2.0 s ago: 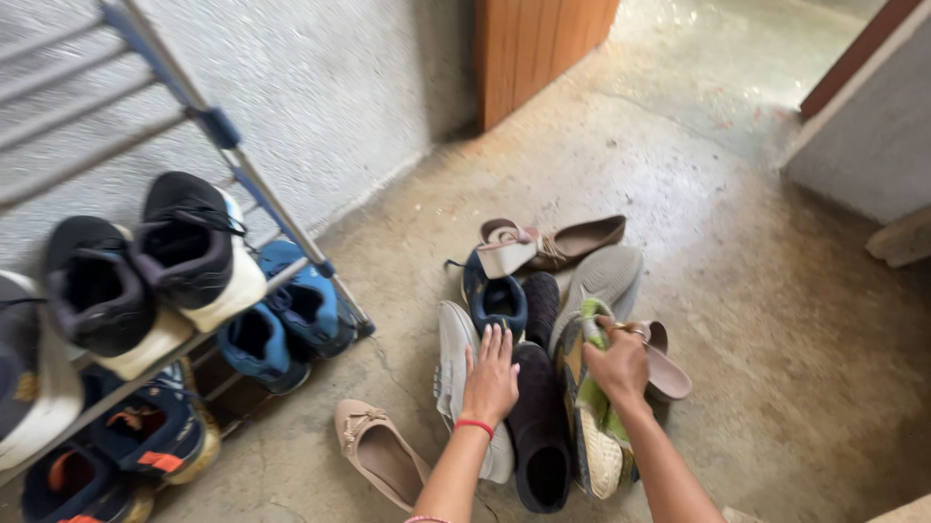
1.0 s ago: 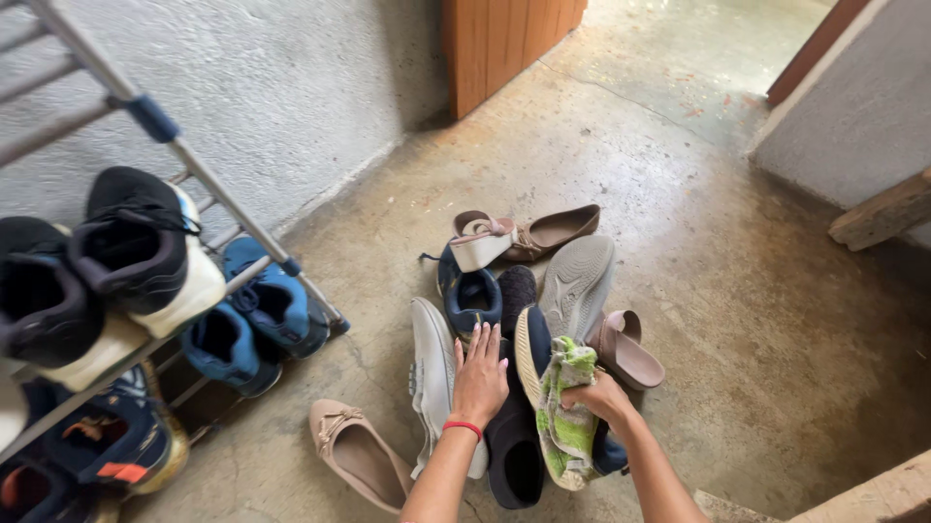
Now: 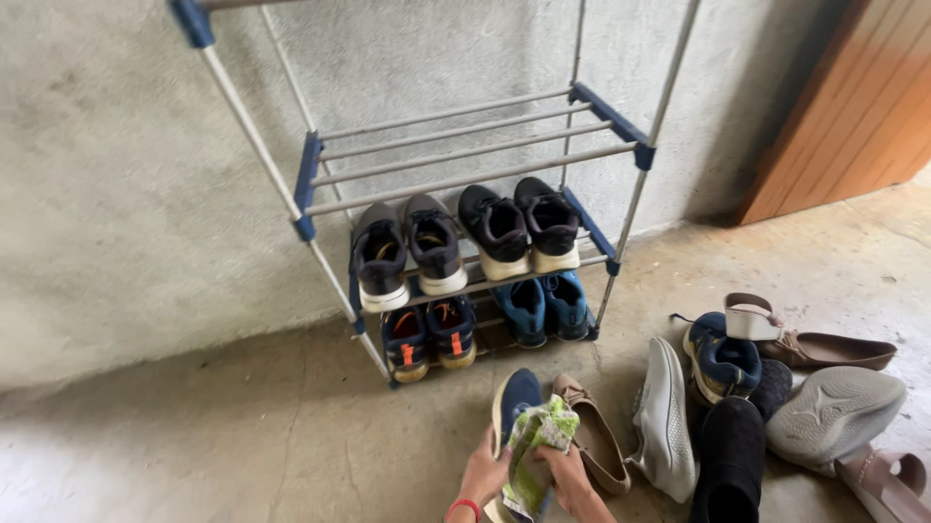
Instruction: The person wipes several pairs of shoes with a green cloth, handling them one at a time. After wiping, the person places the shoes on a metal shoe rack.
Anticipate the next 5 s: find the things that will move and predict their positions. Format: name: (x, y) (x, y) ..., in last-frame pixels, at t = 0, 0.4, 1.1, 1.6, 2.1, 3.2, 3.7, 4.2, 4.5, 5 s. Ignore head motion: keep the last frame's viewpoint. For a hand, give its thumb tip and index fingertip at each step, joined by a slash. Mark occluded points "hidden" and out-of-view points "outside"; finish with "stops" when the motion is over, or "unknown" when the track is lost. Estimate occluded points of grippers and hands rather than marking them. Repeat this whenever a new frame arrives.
green cloth: (538, 443) (553, 446) (545, 433) (502, 403) (530, 370) (535, 372) (498, 371) (555, 344) (544, 341) (565, 330)
navy sneaker with yellow logo: (516, 429) (484, 461) (483, 449) (486, 432) (489, 422) (489, 417) (478, 421) stops
left hand: (509, 446)/(491, 424) (462, 455)/(429, 423) (466, 448)/(455, 453) (474, 424)/(480, 438) (470, 400)/(480, 418) (451, 404)/(482, 399) (496, 413)/(499, 412) (505, 419)/(503, 413) (515, 419)/(511, 418) (492, 415)/(498, 411)
right hand: (535, 448)/(533, 440) (551, 438)/(579, 405) (546, 423)/(559, 393) (507, 419)/(507, 393) (538, 398)/(525, 370) (534, 393)/(523, 364) (524, 388)/(504, 366) (553, 370)/(546, 354) (563, 370)/(547, 355) (580, 363)/(568, 348)

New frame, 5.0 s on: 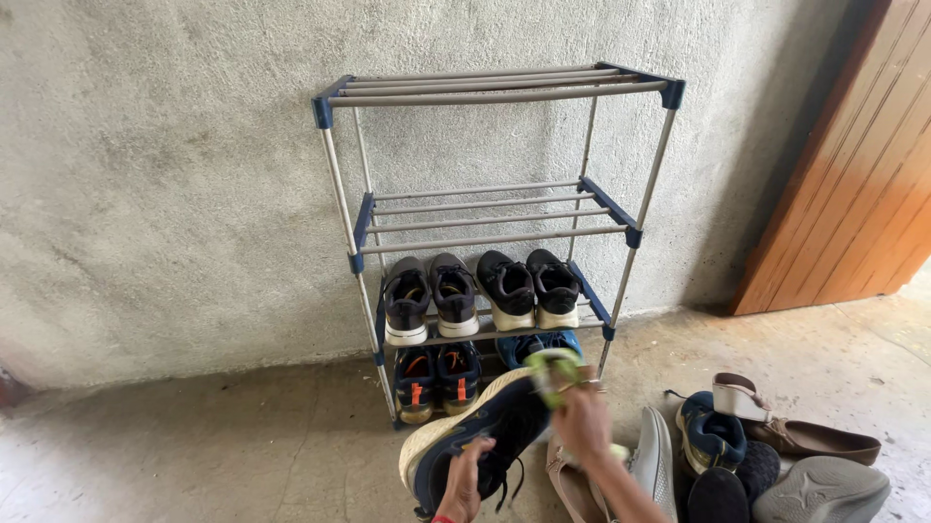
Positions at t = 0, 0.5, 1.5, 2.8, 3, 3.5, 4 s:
green cloth: (554, 372) (549, 354) (519, 436) (514, 371) (470, 396) (497, 370) (551, 353)
navy sneaker with yellow logo: (474, 439) (490, 417) (447, 400) (448, 425) (444, 426) (443, 438) (479, 412)
left hand: (487, 440)/(492, 440) (429, 411)/(466, 403) (408, 414)/(427, 397) (494, 425)/(497, 423) (496, 430)/(497, 424) (490, 432)/(492, 425) (470, 406)/(478, 403)
right hand: (564, 401)/(555, 388) (551, 387)/(547, 345) (517, 469)/(509, 436) (538, 412)/(513, 379) (501, 434)/(458, 415) (526, 411)/(489, 378) (539, 391)/(548, 350)

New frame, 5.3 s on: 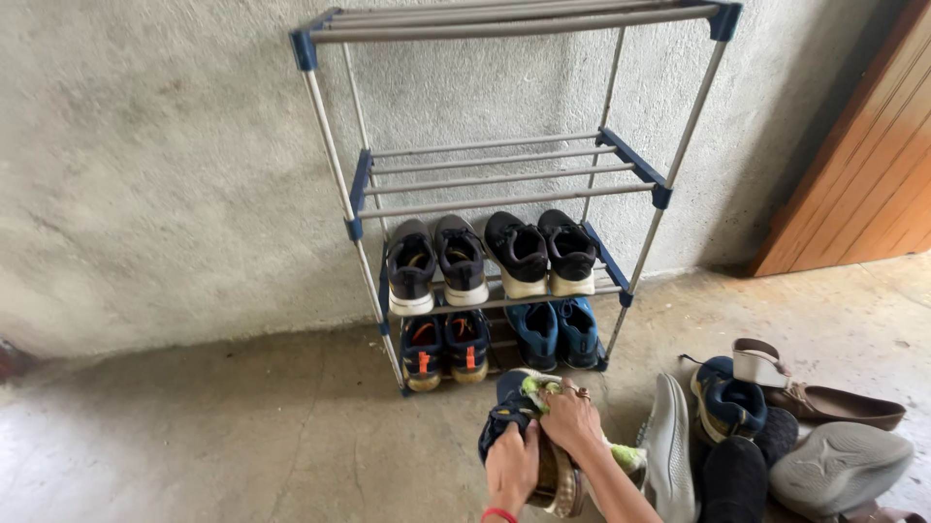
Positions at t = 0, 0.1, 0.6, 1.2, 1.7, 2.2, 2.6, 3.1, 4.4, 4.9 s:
green cloth: (541, 392) (527, 396) (565, 420) (491, 379) (505, 408) (509, 429) (497, 432) (512, 422) (537, 436) (523, 466)
navy sneaker with yellow logo: (527, 436) (519, 436) (512, 436) (481, 440) (463, 419) (457, 407) (457, 402) (463, 414) (475, 433) (468, 445)
left hand: (530, 422)/(520, 435) (520, 416)/(510, 432) (514, 381)/(527, 391) (465, 407)/(476, 406) (424, 389)/(436, 398) (421, 380)/(433, 391) (429, 381)/(441, 393) (429, 387)/(441, 396) (519, 467)/(502, 440) (504, 488)/(496, 469)
right hand: (551, 411)/(536, 390) (547, 419)/(523, 398) (572, 416)/(563, 382) (509, 422)/(480, 379) (514, 438)/(501, 408) (504, 458)/(500, 425) (503, 463)/(499, 425) (512, 455)/(502, 414) (553, 440)/(539, 420) (522, 475)/(527, 452)

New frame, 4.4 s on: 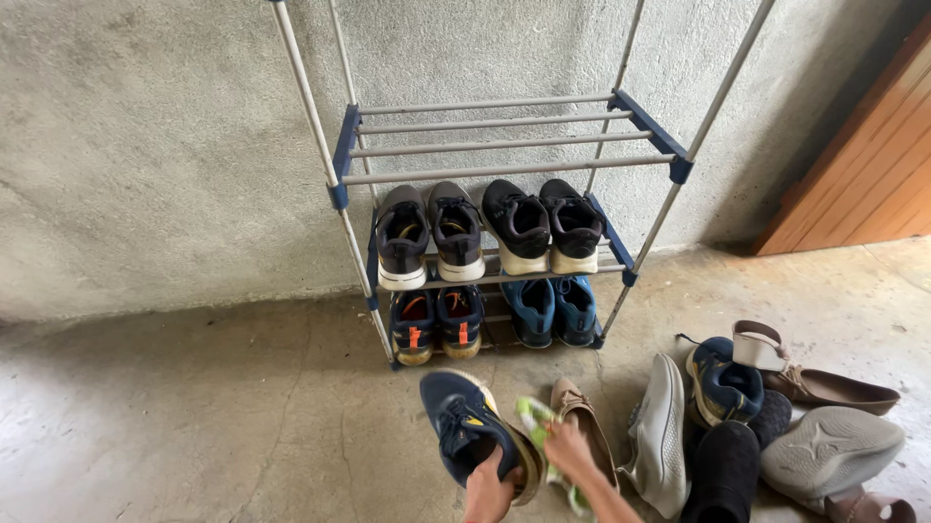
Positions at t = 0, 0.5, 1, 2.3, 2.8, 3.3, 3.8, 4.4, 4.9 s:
green cloth: (541, 436) (524, 462) (513, 450) (633, 352) (664, 265) (664, 209) (676, 142) (679, 124) (680, 114)
navy sneaker with yellow logo: (474, 433) (467, 449) (471, 448) (593, 237) (626, 184) (616, 157) (615, 137) (604, 133) (610, 118)
left hand: (522, 470)/(503, 440) (504, 489)/(496, 468) (457, 456)/(440, 432) (499, 342)/(473, 296) (509, 263)/(484, 216) (521, 209)/(499, 162) (523, 211)/(504, 169) (518, 223)/(503, 176) (517, 219)/(500, 173)
right hand: (558, 441)/(543, 419) (523, 473)/(528, 448) (478, 484)/(514, 446) (647, 302)/(659, 286) (679, 203)/(684, 207) (666, 144)/(671, 165) (638, 170)/(688, 97) (606, 142)/(656, 96) (607, 125)/(654, 86)

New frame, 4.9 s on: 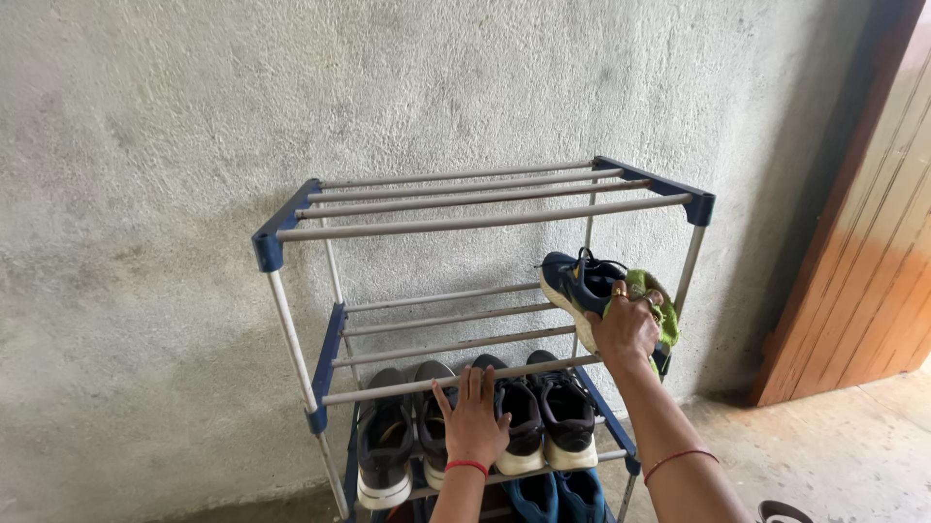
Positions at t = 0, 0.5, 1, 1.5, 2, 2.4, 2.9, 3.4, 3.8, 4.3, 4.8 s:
green cloth: (652, 305) (623, 344) (593, 514) outside outside outside outside outside outside outside outside
left hand: (507, 416)/(486, 367) (507, 428)/(487, 376) outside/(481, 490) outside outside outside outside outside outside outside outside
right hand: (585, 315)/(622, 280) (610, 371)/(615, 324) outside/(581, 476) outside outside outside outside outside outside outside outside

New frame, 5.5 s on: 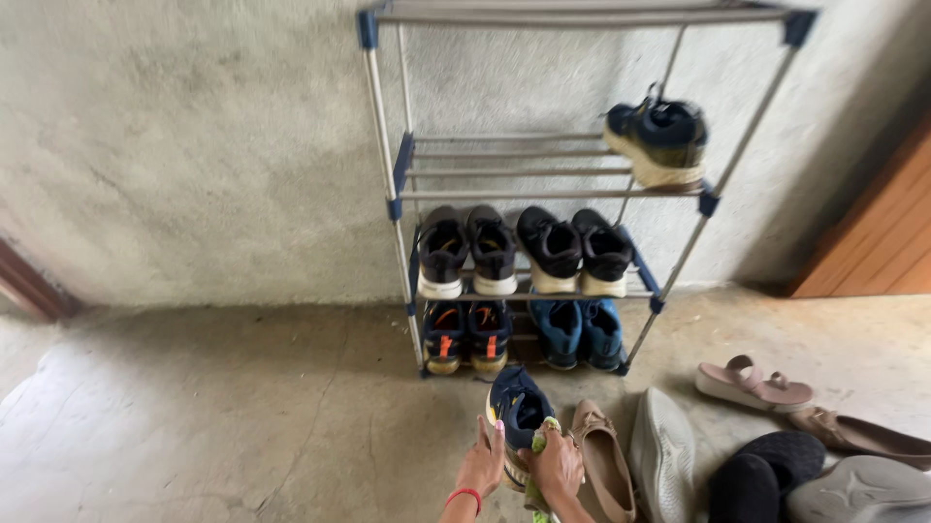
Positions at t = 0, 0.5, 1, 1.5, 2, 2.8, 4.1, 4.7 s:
green cloth: (541, 462) (523, 498) (565, 463) (530, 438) (516, 438) (553, 488) (561, 519) (544, 510)
navy sneaker with yellow logo: (521, 417) (505, 447) (507, 444) (507, 445) (508, 444) (505, 440) (512, 445) (517, 440)
left hand: (500, 425)/(475, 417) (485, 448)/(478, 455) (494, 446)/(486, 445) (489, 430)/(480, 408) (475, 432)/(464, 421) (517, 474)/(511, 476) (515, 457)/(513, 470) (504, 441)/(513, 460)
right hand: (520, 450)/(544, 426) (509, 503)/(514, 464) (550, 427)/(551, 410) (507, 413)/(509, 400) (501, 421)/(484, 401) (531, 460)/(521, 448) (520, 498)/(540, 478) (508, 478)/(504, 472)

